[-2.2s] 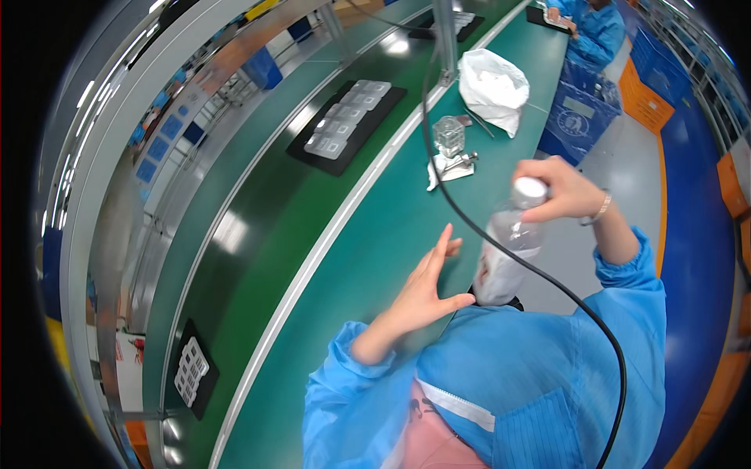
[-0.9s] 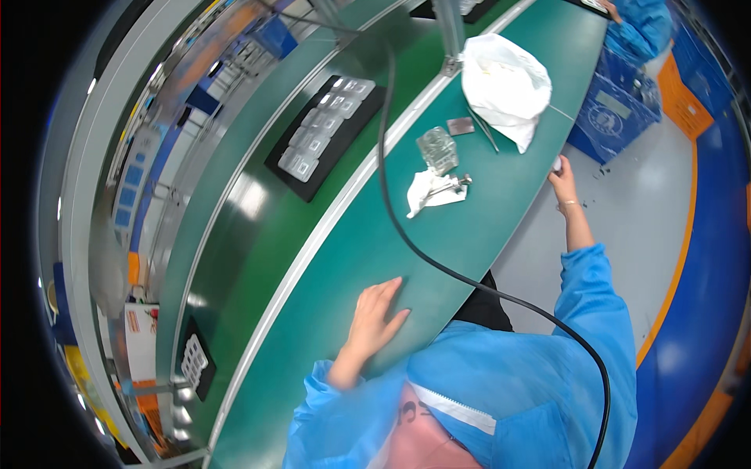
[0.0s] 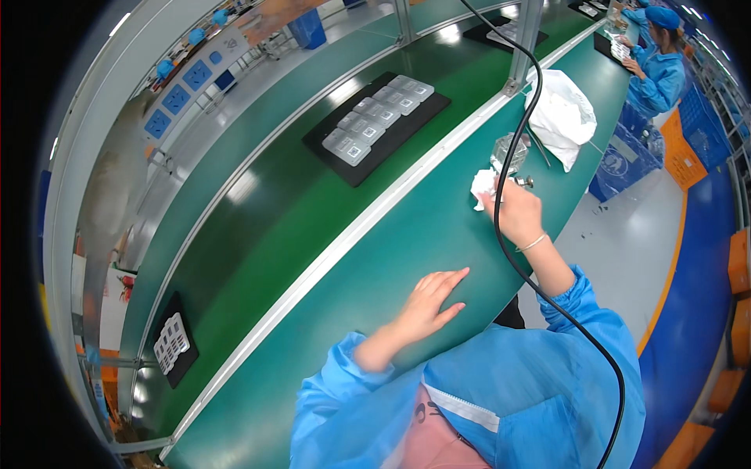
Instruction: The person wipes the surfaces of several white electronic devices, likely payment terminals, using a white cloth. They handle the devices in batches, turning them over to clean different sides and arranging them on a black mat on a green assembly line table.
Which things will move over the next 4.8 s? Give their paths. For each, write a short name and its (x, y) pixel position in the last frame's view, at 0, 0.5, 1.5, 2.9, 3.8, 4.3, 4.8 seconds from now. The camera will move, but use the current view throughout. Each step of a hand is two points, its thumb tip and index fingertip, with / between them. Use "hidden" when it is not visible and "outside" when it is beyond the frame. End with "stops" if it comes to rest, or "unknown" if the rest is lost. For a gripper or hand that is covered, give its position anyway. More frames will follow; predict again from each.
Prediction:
metal pump cap with tube: (523, 183) (521, 186) (532, 207) (549, 109) (550, 103) (537, 116) (530, 121)
white wiping cloth: (483, 186) (483, 186) (483, 186) (517, 150) (532, 137) (538, 148) (538, 148)
small square glass bottle: (508, 152) (508, 152) (508, 152) (508, 152) (508, 152) (508, 152) (521, 134)
left hand: (460, 306)/(465, 269) (451, 296)/(455, 263) (459, 290)/(463, 256) (507, 154)/(502, 146) (512, 131)/(506, 129) (519, 160)/(502, 128) (525, 153)/(508, 120)
right hand: (493, 190)/(502, 189) (522, 194)/(523, 179) (522, 213)/(536, 199) (548, 122)/(543, 102) (549, 116)/(544, 96) (538, 130)/(527, 107) (530, 135)/(527, 121)

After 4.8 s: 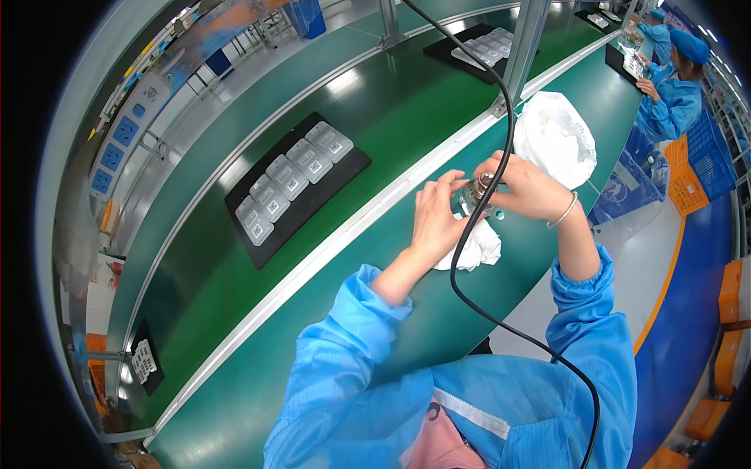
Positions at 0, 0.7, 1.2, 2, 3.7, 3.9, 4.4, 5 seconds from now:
metal pump cap with tube: (486, 183) (493, 175) (499, 174) (506, 169) (514, 159) (514, 156) (526, 148) (526, 148)
small square glass bottle: (472, 199) (479, 194) (481, 192) (489, 187) (497, 177) (498, 175) (519, 165) (519, 165)
left hand: (480, 218)/(462, 173) (488, 211)/(474, 179) (491, 207)/(477, 176) (494, 202)/(481, 167) (502, 190)/(490, 157) (505, 188)/(493, 157) (428, 211)/(425, 208) (268, 256)/(249, 253)
right hand: (487, 200)/(485, 179) (492, 196)/(491, 172) (494, 194)/(497, 168) (504, 190)/(497, 165) (518, 173)/(509, 151) (516, 172)/(508, 154) (522, 217)/(524, 211) (367, 162)/(376, 156)

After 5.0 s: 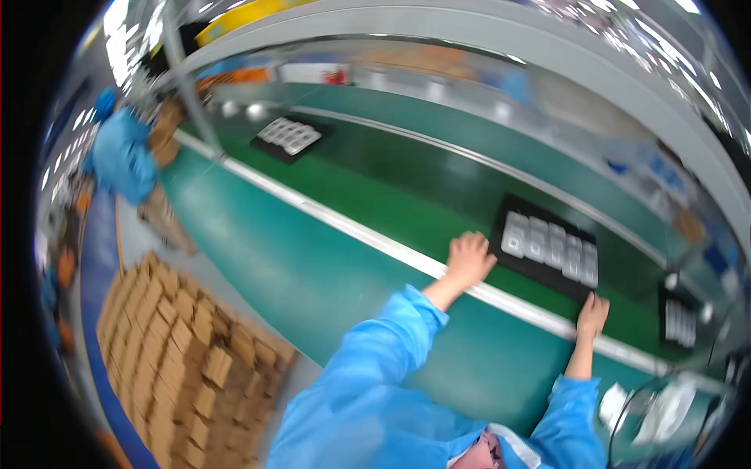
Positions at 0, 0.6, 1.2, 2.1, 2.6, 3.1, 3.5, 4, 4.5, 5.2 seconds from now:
black mat: (546, 249) (509, 347) (501, 363) stops
white payment terminal with grey back: (514, 234) (465, 326) (451, 360) (466, 338) (461, 336) (459, 329) (461, 326) (469, 332) (437, 333) (485, 347)
white payment terminal with grey back: (536, 239) (494, 337) (468, 373) (466, 364) (467, 359) (474, 360) (477, 356) (468, 352) (457, 346) (474, 328)
white payment terminal with grey back: (556, 246) (520, 346) (504, 375) (503, 374) (504, 363) (507, 363) stops
white payment terminal with grey back: (574, 257) (543, 360) (531, 385) (528, 381) (529, 374) (532, 373) (532, 368) (531, 369) (525, 370) (517, 366)
white payment terminal with grey back: (589, 265) (567, 366) (562, 382) (563, 379) (559, 370) (557, 368) (555, 365) (563, 366) (562, 373) (538, 367)
left hand: (493, 259)/(483, 239) (423, 351)/(429, 326) (408, 406)/(417, 339) (453, 409)/(466, 368) (436, 393)/(431, 340) (432, 376)/(418, 332) (406, 361)/(416, 326) (414, 356)/(412, 318) (428, 375)/(445, 327) (468, 382)/(488, 344)
right hand: (591, 293)/(594, 295) (563, 410)/(561, 415) (511, 429)/(562, 394) (512, 422)/(561, 393) (556, 404)/(564, 383) (570, 403)/(568, 387) (572, 398)/(570, 383) (569, 392)/(566, 375) (541, 397)/(557, 372) (503, 398)/(528, 362)

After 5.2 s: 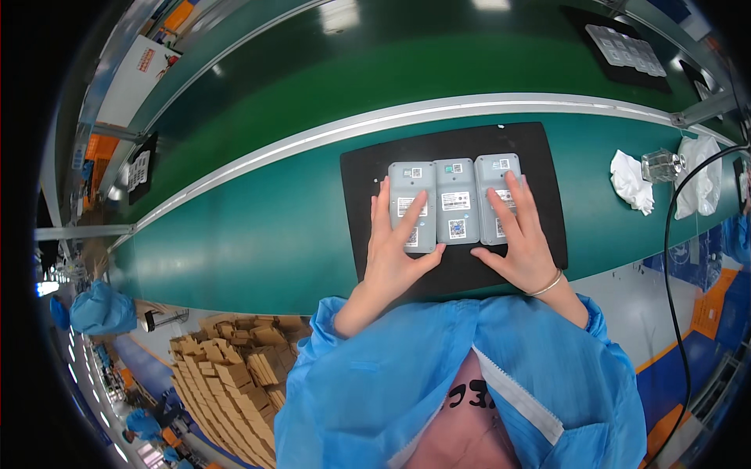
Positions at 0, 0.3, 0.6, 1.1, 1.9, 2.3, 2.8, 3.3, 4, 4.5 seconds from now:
white payment terminal with grey back: (412, 206) (413, 206) (391, 201) (457, 199) (473, 314) (459, 308) (461, 272) (484, 266) (431, 271) (446, 221)
white payment terminal with grey back: (401, 180) (402, 167) (413, 201) (434, 236) (467, 295) (457, 287) (461, 256) (478, 250) (431, 254) (434, 213)
white payment terminal with grey back: (456, 202) (456, 202) (437, 202) (452, 212) (477, 229) (464, 220) (474, 199) (485, 196) (415, 204) (389, 187)
white payment terminal with grey back: (476, 203) (470, 203) (443, 200) (454, 219) (474, 253) (469, 245) (470, 223) (486, 215) (421, 220) (404, 194)
white payment terminal with grey back: (500, 198) (493, 201) (464, 197) (468, 226) (474, 274) (463, 265) (465, 240) (476, 233) (430, 236) (422, 202)
left hand: (432, 246)/(423, 193) (433, 251)/(426, 193) (422, 247)/(392, 186) (446, 231)/(409, 168) (473, 324)/(445, 230) (456, 317)/(449, 222) (419, 218)/(419, 177) (423, 214)/(430, 169) (407, 272)/(401, 203) (431, 247)/(369, 199)
right hand: (486, 245)/(489, 192) (474, 252)/(484, 190) (475, 218)/(494, 163) (462, 224)/(478, 170) (466, 276)/(499, 198) (483, 278)/(494, 203) (481, 280)/(497, 189) (487, 277)/(521, 184) (463, 257)/(456, 158) (491, 225)/(507, 168)

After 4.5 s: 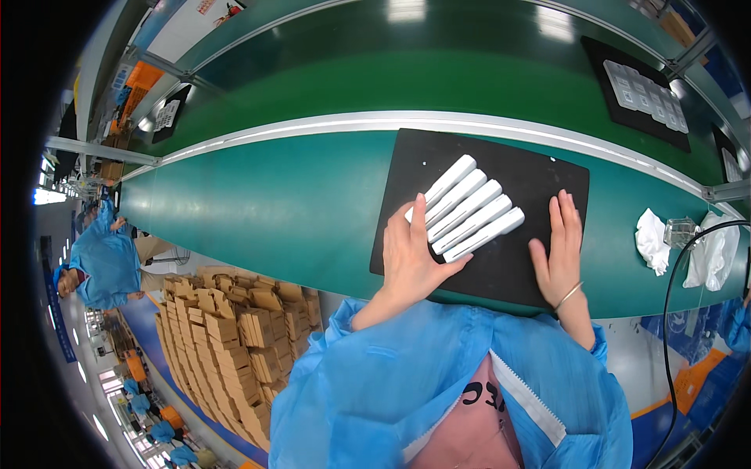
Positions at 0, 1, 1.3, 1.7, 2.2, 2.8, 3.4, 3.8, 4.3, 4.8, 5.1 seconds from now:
black mat: (481, 217) (481, 217) (481, 217) (481, 217) (481, 217) (483, 223) (322, 143) (287, 51) stops
black mat: (638, 95) (638, 95) (638, 95) (638, 95) (638, 95) (638, 95) (638, 95) (638, 95) (606, 77) (606, 85) (562, 179)
white payment terminal with grey back: (483, 234) (577, 242) (586, 239) (586, 239) (593, 241) (567, 243) (364, 159) (319, 42) stops
white payment terminal with grey back: (472, 224) (533, 243) (529, 254) (551, 242) (559, 245) (534, 238) (331, 154) (295, 48) stops
white payment terminal with grey back: (441, 188) (429, 227) (422, 216) (422, 216) (428, 224) (418, 210) (263, 142) (248, 61) stops
white payment terminal with grey back: (453, 198) (480, 237) (493, 253) (516, 252) (475, 227) (460, 215) (282, 142) (262, 55) stops
white payment terminal with grey back: (464, 210) (505, 231) (510, 226) (523, 225) (510, 228) (495, 223) (306, 143) (277, 49) stops
white payment terminal with grey back: (621, 86) (621, 86) (621, 86) (621, 86) (621, 86) (621, 86) (621, 86) (621, 86) (575, 67) (577, 82) (509, 190)
white payment terminal with grey back: (636, 90) (636, 90) (636, 90) (636, 90) (636, 90) (636, 90) (636, 90) (636, 90) (601, 71) (599, 82) (551, 182)
white payment terminal with grey back: (650, 98) (650, 98) (650, 98) (650, 98) (650, 98) (650, 98) (650, 98) (650, 98) (622, 82) (620, 86) (582, 182)
white payment terminal with grey back: (664, 106) (664, 106) (664, 106) (664, 106) (664, 106) (664, 106) (664, 106) (664, 106) (641, 90) (638, 90) (608, 178)
white payment terminal with grey back: (677, 111) (677, 111) (677, 111) (677, 111) (677, 111) (677, 111) (677, 111) (677, 111) (659, 95) (657, 92) (633, 170)
left hand: (460, 255)/(417, 194) (439, 275)/(460, 192) (477, 285)/(510, 195) (506, 266)/(543, 199) (436, 249)/(448, 186) (387, 241)/(377, 212) (335, 218)/(301, 189) (299, 110)/(296, 99) (358, 122)/(351, 115) (361, 123)/(356, 114) (358, 123)/(355, 123)
right hand: (521, 249)/(550, 199) (547, 287)/(576, 197) (511, 286)/(529, 198) (531, 280)/(540, 203) (548, 264)/(564, 204) (579, 270)/(579, 241) (447, 262)/(428, 245) (458, 225)/(446, 207) (548, 107)/(587, 97) (579, 122)/(585, 120) (497, 247)/(502, 241)

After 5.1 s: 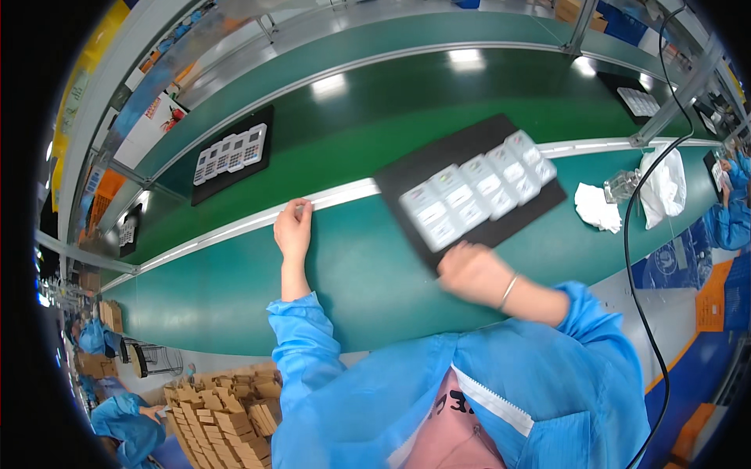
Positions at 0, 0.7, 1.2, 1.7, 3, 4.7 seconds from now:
black mat: (472, 192) (443, 253) (451, 244) (446, 251) (433, 256) (436, 258)
white payment terminal with grey back: (429, 217) (397, 263) (411, 243) (398, 247) (372, 258) (382, 254)
white payment terminal with grey back: (460, 198) (425, 258) (433, 247) (424, 251) (405, 257) (405, 256)
white payment terminal with grey back: (488, 188) (456, 259) (462, 253) (454, 254) (443, 259) hidden
white payment terminal with grey back: (513, 175) (487, 254) (490, 249) (485, 252) (476, 253) hidden
white payment terminal with grey back: (532, 158) (516, 243) (519, 242) (516, 245) (507, 245) (443, 256)
left hand: (309, 205)/(306, 206) (398, 338)/(350, 295) (423, 328)/(402, 278) (428, 324)/(412, 275) (337, 323)/(341, 282) (429, 311)/(395, 250)
right hand: (454, 274)/(457, 267) (499, 308)/(535, 250) (498, 310)/(534, 253) (504, 310)/(534, 254) (548, 250)/(537, 237) (441, 310)/(466, 233)

